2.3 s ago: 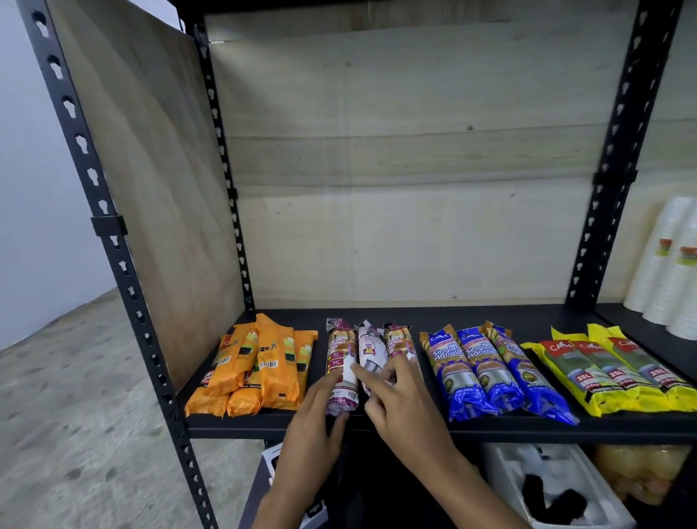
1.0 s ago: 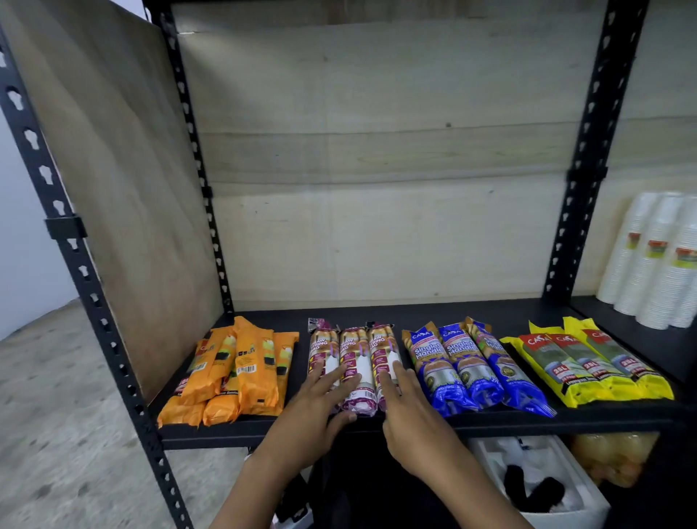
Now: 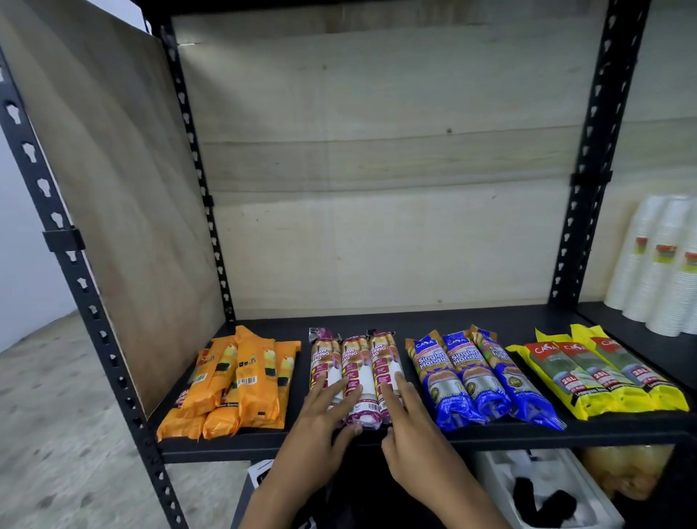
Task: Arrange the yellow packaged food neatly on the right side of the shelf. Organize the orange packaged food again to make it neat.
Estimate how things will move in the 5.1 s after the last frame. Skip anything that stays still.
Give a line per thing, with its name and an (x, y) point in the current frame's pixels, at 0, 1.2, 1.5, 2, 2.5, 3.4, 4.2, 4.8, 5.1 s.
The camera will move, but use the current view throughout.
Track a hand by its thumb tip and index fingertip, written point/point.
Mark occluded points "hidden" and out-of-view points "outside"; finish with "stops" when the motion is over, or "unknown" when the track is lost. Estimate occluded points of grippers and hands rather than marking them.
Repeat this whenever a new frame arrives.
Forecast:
orange snack packet: (210, 376) (216, 363) (220, 359) (315, 342) (343, 356) (330, 369) stops
orange snack packet with pointed end: (256, 376) (242, 365) (247, 360) (347, 346) (374, 362) (328, 380) stops
orange Casa snack packet: (285, 374) (285, 374) (285, 374) (285, 374) (285, 374) (246, 386) (244, 387) (244, 396) (251, 386)
orange Casa snack packet: (222, 417) (222, 417) (222, 417) (222, 417) (222, 417) (197, 402) (206, 400) (212, 393) (220, 391)
orange Casa snack packet: (179, 420) (179, 420) (179, 420) (179, 420) (179, 420) (151, 399) (160, 396) (169, 389) (179, 385)
maroon and white snack packet: (360, 380) (334, 417) stops
left hand: (359, 423)/(361, 382) (229, 389)/(223, 363) (226, 386)/(221, 362) (328, 363)/(317, 339) (358, 379)/(346, 353) (222, 410)/(218, 392) (226, 413)/(225, 392) (222, 409)/(224, 391) (224, 404)/(224, 385)
right hand: (386, 424)/(383, 373) (231, 417)/(240, 367) (245, 400)/(250, 365) (345, 384)/(348, 347) (366, 401)/(368, 362) (238, 425)/(236, 377) (254, 408)/(269, 393) (243, 433)/(255, 379) (258, 429)/(259, 379)

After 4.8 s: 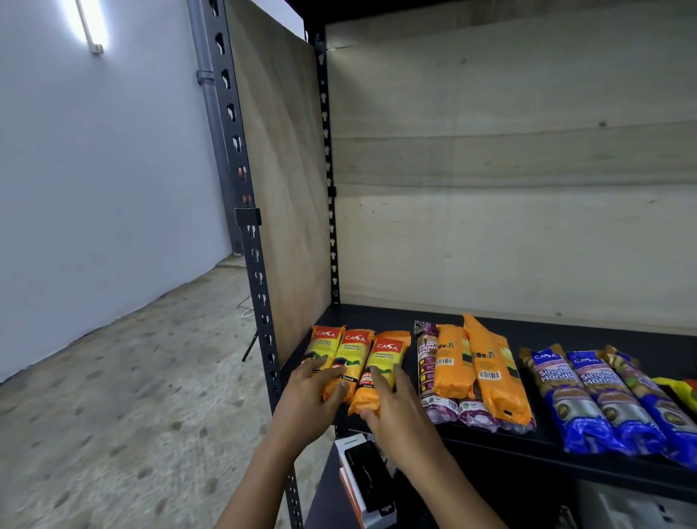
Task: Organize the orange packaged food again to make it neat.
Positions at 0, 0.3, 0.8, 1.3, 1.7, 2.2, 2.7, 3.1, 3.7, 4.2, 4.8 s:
orange snack packet: (453, 361) (453, 361) (453, 361) (453, 361) (453, 361) (453, 361) (453, 361) (453, 361) (462, 358) (431, 345) (327, 338)
orange snack packet with pointed end: (498, 371) (498, 371) (498, 371) (498, 371) (498, 371) (498, 371) (498, 371) (498, 371) (521, 365) (505, 353) (383, 356)
orange Casa snack packet: (381, 369) (385, 362) (385, 360) (384, 359) (384, 357) (384, 356) (388, 354) (407, 341) stops
left hand: (344, 379)/(342, 364) (343, 375)/(341, 358) (346, 377)/(345, 357) (346, 375)/(346, 359) (351, 378)/(345, 354) (346, 368)/(339, 350) (348, 360)/(340, 347) (437, 362)/(436, 336) (472, 398)/(477, 357) (438, 354)/(435, 333) (312, 343)/(312, 351)
right hand: (361, 404)/(373, 358) (371, 404)/(374, 359) (349, 399)/(359, 363) (348, 402)/(358, 366) (357, 406)/(368, 353) (360, 405)/(373, 355) (362, 390)/(370, 349) (450, 346)/(447, 324) (493, 410)/(487, 358) (472, 368)/(477, 337) (354, 391)/(364, 358)

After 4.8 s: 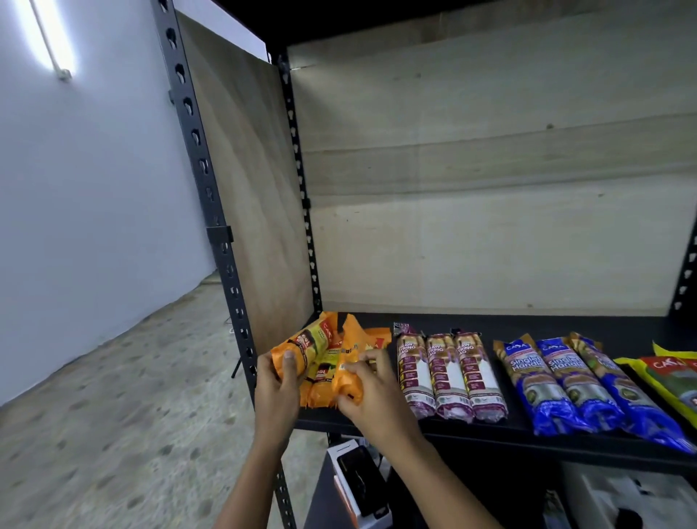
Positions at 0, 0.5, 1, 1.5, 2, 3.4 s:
orange snack packet: (305, 346) (307, 358) (308, 354) (318, 353) stops
left hand: (290, 352)/(292, 359) (287, 379)/(291, 366) (319, 386)/(301, 345) (323, 378)/(310, 348) (317, 382)/(310, 344) (313, 361)/(311, 343)
right hand: (334, 395)/(343, 362) (314, 408)/(339, 368) (351, 375)/(366, 352) (360, 358)/(358, 345) (330, 398)/(351, 347) (349, 352)/(359, 331)

